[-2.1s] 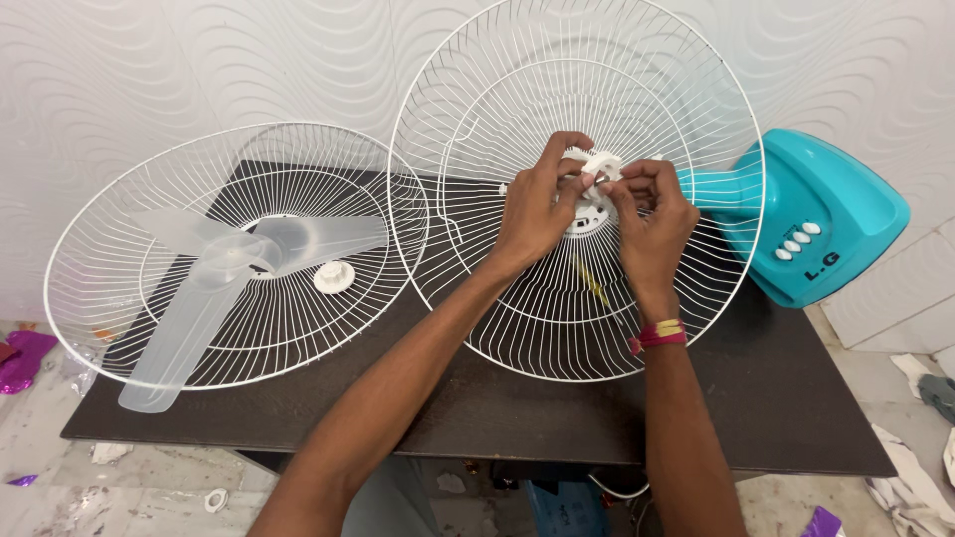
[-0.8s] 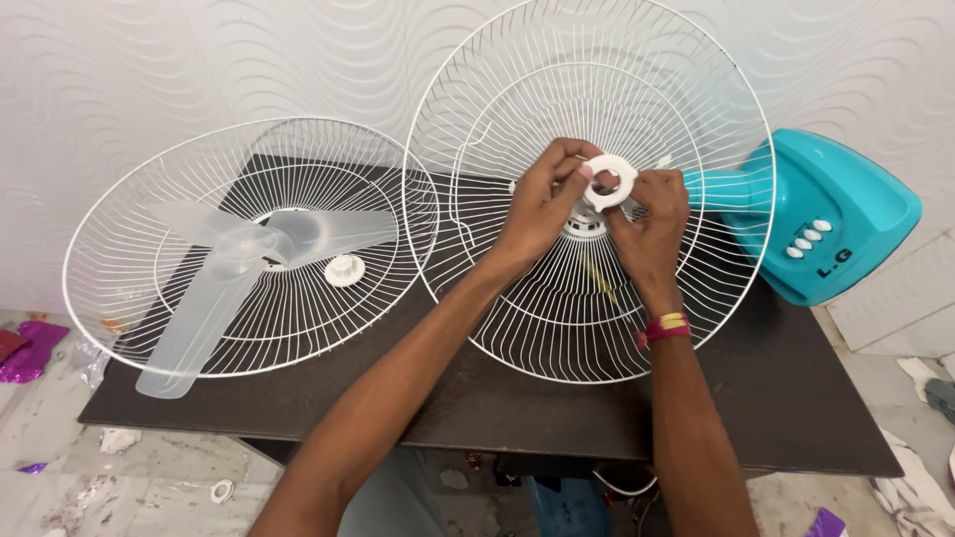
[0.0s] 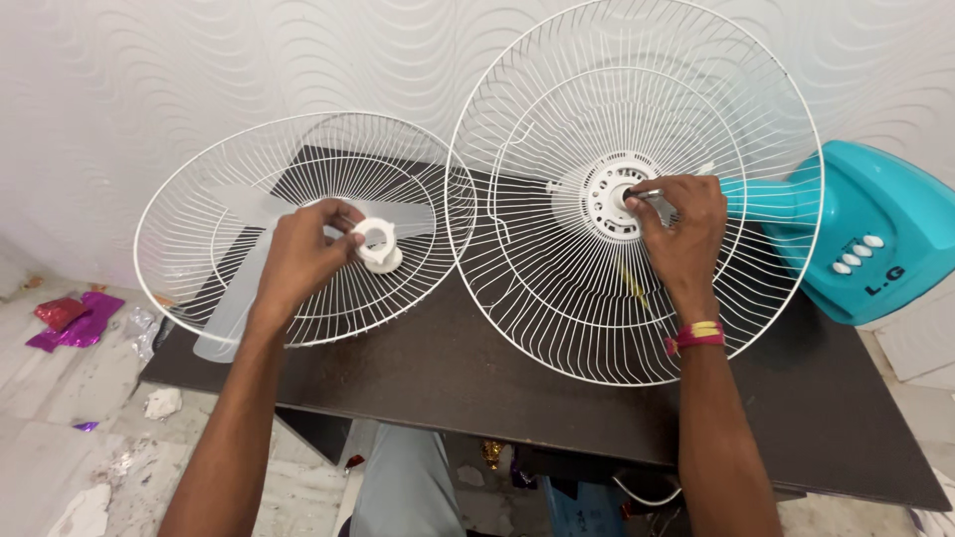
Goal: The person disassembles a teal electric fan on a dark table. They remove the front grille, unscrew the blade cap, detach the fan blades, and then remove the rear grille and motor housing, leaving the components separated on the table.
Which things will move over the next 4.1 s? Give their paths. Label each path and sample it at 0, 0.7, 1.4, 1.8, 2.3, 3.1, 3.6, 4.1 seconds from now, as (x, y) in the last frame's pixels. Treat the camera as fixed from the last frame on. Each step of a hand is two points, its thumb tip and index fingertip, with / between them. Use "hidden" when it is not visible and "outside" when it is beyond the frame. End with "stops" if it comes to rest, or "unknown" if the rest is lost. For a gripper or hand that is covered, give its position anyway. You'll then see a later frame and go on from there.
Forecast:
white plastic lock nut ring: (373, 239) (371, 290) (359, 301) stops
white wire rear grille: (624, 195) (624, 195) (626, 197) (620, 199) (631, 210) (639, 253) (627, 243) (525, 159)
left hand: (361, 236)/(361, 220) (381, 247)/(383, 239) (484, 250)/(472, 239) (453, 244)/(494, 255) (448, 247)/(492, 256) (459, 263)/(503, 280) (437, 261)/(485, 277) (340, 255)/(401, 249)
right hand: (628, 202)/(636, 197) (628, 204)/(635, 196) (633, 204)/(645, 191) (639, 208)/(636, 192) (644, 210)/(645, 194) (636, 250)/(664, 199) (640, 232)/(682, 197) (711, 192)/(735, 198)

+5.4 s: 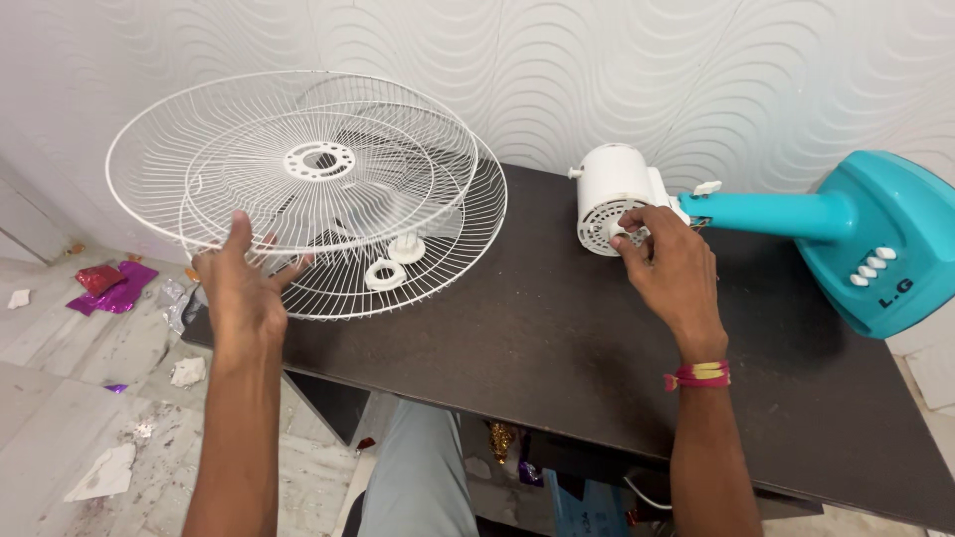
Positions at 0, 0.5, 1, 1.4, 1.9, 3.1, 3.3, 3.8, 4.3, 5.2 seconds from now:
white wire rear grille: (318, 160) (327, 168) (356, 186) (371, 181) stops
teal fan body with white motor: (773, 213) (769, 215) (769, 214) (772, 213) (776, 208) (796, 217) (791, 216) (779, 236) stops
left hand: (241, 218)/(231, 230) (251, 245)/(166, 215) (249, 238)/(145, 222) (240, 249)/(166, 230) (511, 294)/(510, 275) (562, 293)/(571, 249) (557, 286)/(574, 227) (565, 291)/(579, 209) stops
right hand: (615, 241)/(627, 224) (625, 247)/(640, 226) (627, 252)/(650, 217) (626, 256)/(657, 210) (634, 253)/(665, 216) (642, 252)/(657, 270) (631, 257)/(649, 275) (601, 307)/(634, 315) (628, 269)/(648, 232) (623, 265)/(630, 223)

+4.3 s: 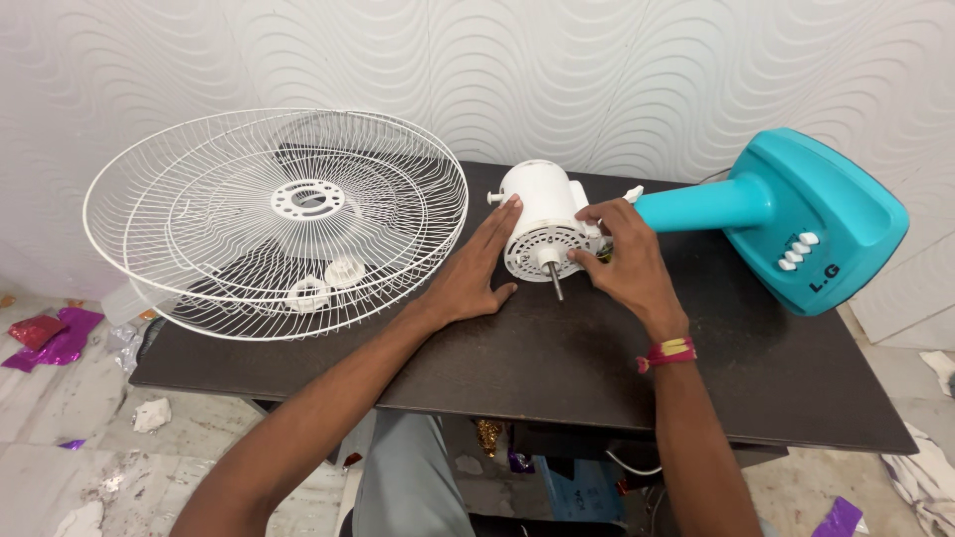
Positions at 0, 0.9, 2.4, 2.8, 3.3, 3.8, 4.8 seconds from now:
left hand: (514, 292)/(517, 200) (513, 289)/(515, 201) (501, 283)/(509, 219) (501, 281)/(511, 222) (499, 281)/(514, 202) stops
right hand: (569, 257)/(583, 218) (563, 253)/(563, 212) (530, 257)/(510, 214) (533, 246)/(512, 220) (560, 230)/(571, 223) (610, 266)/(610, 269) (617, 244)/(618, 267)

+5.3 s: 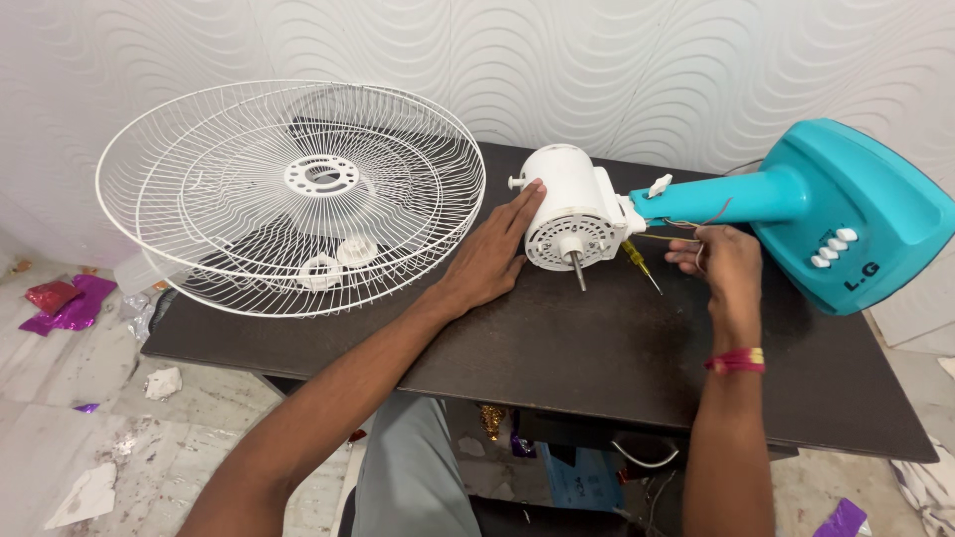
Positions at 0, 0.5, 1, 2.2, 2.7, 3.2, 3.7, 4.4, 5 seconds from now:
teal fan body with white motor: (727, 198) (729, 197) (728, 199) (731, 198) (728, 199) (732, 195) (758, 194) (746, 190) (749, 190)
left hand: (523, 263)/(540, 185) (523, 262)/(541, 185) (522, 263)/(540, 186) (522, 265)/(540, 186) (521, 264)/(538, 185) (520, 260)/(541, 183) (579, 273)/(565, 178) (591, 265)/(548, 161) (592, 261)/(556, 165)
right hand: (704, 228)/(688, 236) (697, 222)/(682, 228) (705, 226)/(692, 239) (603, 248)/(626, 202) (627, 215)/(638, 235) (611, 227)/(628, 238) (676, 207)/(669, 228) (640, 232)/(653, 202) (631, 235)/(629, 200)

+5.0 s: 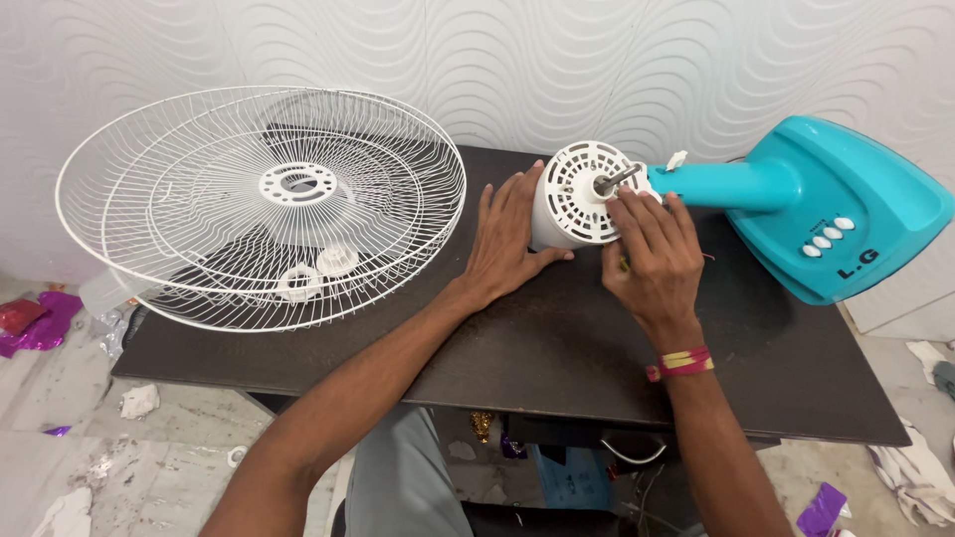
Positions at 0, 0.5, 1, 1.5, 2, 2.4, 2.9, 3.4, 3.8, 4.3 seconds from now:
teal fan body with white motor: (725, 185) (725, 185) (727, 180) (728, 178) (726, 182) (729, 192) (711, 194) (706, 195) stops
left hand: (575, 260)/(536, 165) (563, 253)/(536, 166) (588, 264)/(534, 168) (589, 266)/(534, 168) (586, 271)/(538, 169) (557, 261)/(559, 180) (527, 245)/(549, 183) (524, 233)/(548, 177) (522, 212)/(546, 176) (525, 215)/(542, 178)
right hand: (613, 233)/(610, 198) (569, 238)/(576, 210) (583, 205)/(583, 185) (583, 189)/(587, 175) (575, 204)/(591, 181) (607, 200)/(633, 169) (552, 267)/(551, 203) (571, 269)/(539, 216) (548, 248)/(538, 212) (500, 244)/(524, 221)

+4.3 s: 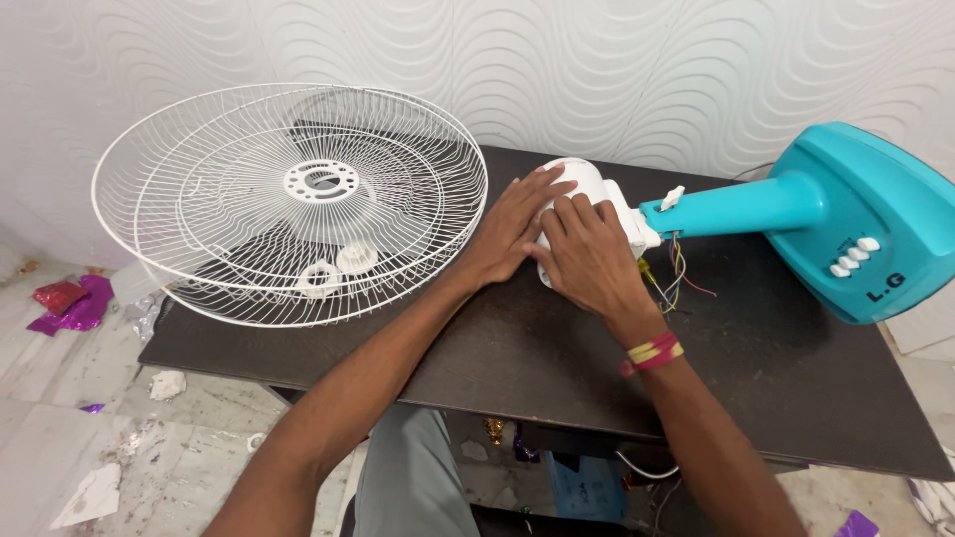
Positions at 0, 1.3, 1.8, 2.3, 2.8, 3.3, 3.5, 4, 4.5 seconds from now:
teal fan body with white motor: (739, 207) (744, 208) (756, 209) (758, 208) (755, 206) (756, 205) (749, 202) stops
left hand: (552, 220)/(572, 182) (552, 217)/(575, 183) (572, 281)/(582, 196) (550, 211)/(562, 192) (546, 213)/(559, 189) (553, 211)/(562, 196) (551, 219)/(561, 193) (551, 225)/(574, 192) (553, 227)/(568, 197)
right hand: (526, 249)/(551, 225) (562, 221)/(580, 237) (602, 227)/(613, 244) (621, 233)/(629, 251) (619, 228)/(629, 247) (617, 233)/(630, 250) (637, 235)/(645, 258) (683, 233)/(668, 268) (678, 239)/(668, 266)

